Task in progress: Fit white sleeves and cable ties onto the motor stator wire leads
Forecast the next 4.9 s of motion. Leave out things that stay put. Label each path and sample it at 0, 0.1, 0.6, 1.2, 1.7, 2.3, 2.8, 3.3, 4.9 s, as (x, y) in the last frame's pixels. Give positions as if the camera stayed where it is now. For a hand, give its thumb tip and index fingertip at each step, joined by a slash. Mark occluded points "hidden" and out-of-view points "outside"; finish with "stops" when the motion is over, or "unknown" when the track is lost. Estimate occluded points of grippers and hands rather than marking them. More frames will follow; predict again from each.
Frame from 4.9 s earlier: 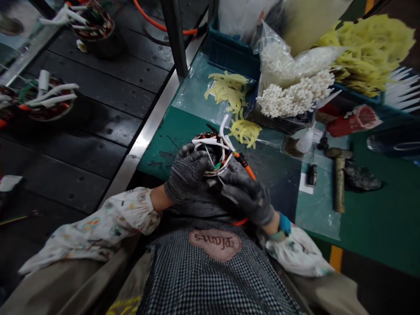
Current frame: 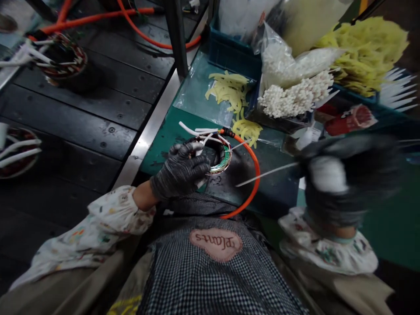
white cable tie: (236, 146) (236, 146) (237, 147) (236, 145) (236, 147) (237, 147) (236, 146) (238, 146) (243, 173)
white cable tie: (266, 174) (250, 176) (226, 184) (217, 158) (212, 168) (213, 172) (213, 175) (214, 168) (207, 196)
small white glue bottle: (304, 138) (304, 138) (304, 138) (304, 138) (304, 138) (304, 138) (304, 138) (304, 138) (230, 198)
left hand: (204, 174)/(206, 170) (204, 175)/(205, 170) (211, 177)/(208, 166) (209, 175)/(210, 167) (209, 174)/(209, 166) (211, 173)/(210, 164) (209, 173)/(211, 167) (212, 172)/(211, 167) (209, 153)/(209, 134)
right hand: (300, 149)/(310, 153) (277, 161)/(293, 165) (244, 200)/(250, 209) (214, 186)/(214, 181) (214, 159)/(205, 159) (212, 174)/(210, 173) (215, 160)/(214, 160) (214, 180)/(211, 180) (226, 201)/(228, 187)

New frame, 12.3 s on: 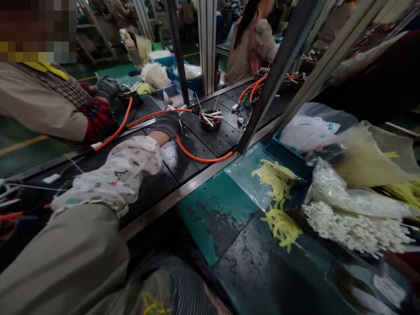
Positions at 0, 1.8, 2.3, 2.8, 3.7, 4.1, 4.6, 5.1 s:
motor stator with orange cable: hidden (217, 220) (233, 243) (229, 241) (244, 257) (241, 254) (236, 249) (233, 246)

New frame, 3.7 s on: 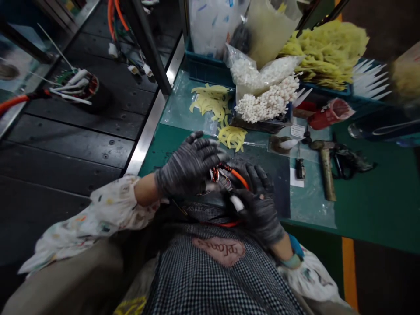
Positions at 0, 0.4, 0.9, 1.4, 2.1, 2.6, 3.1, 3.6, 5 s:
motor stator with orange cable: (211, 178) (209, 177) (199, 177) (197, 177) (199, 176) (198, 177) (197, 177) (198, 176) (201, 202)
left hand: (223, 182)/(228, 162) (227, 183)/(233, 181) (214, 187)/(228, 172) (201, 113)/(204, 109) (206, 107)/(204, 103) (182, 151)/(196, 132) (196, 192)/(204, 187) (172, 176)/(177, 165) (193, 217)/(195, 186)
right hand: (234, 192)/(229, 186) (236, 206)/(229, 197) (233, 177)/(234, 177) (226, 156)/(214, 159) (220, 160)/(209, 160) unknown

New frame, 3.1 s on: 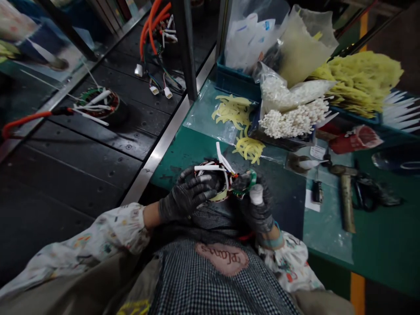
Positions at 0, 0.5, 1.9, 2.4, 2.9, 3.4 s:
motor stator with orange cable: (212, 183) (212, 182) (213, 208) (214, 205) (220, 202) (222, 198)
left hand: (207, 197)/(216, 194) (189, 178)/(196, 168) (205, 223)/(214, 193) (208, 217)/(215, 186) (221, 231)/(232, 197) (221, 217)/(226, 194)
right hand: (245, 185)/(235, 179) (202, 192)/(200, 181) (206, 221)/(198, 215) (221, 221)/(212, 217) (223, 206)/(236, 180) (226, 210)/(244, 186)

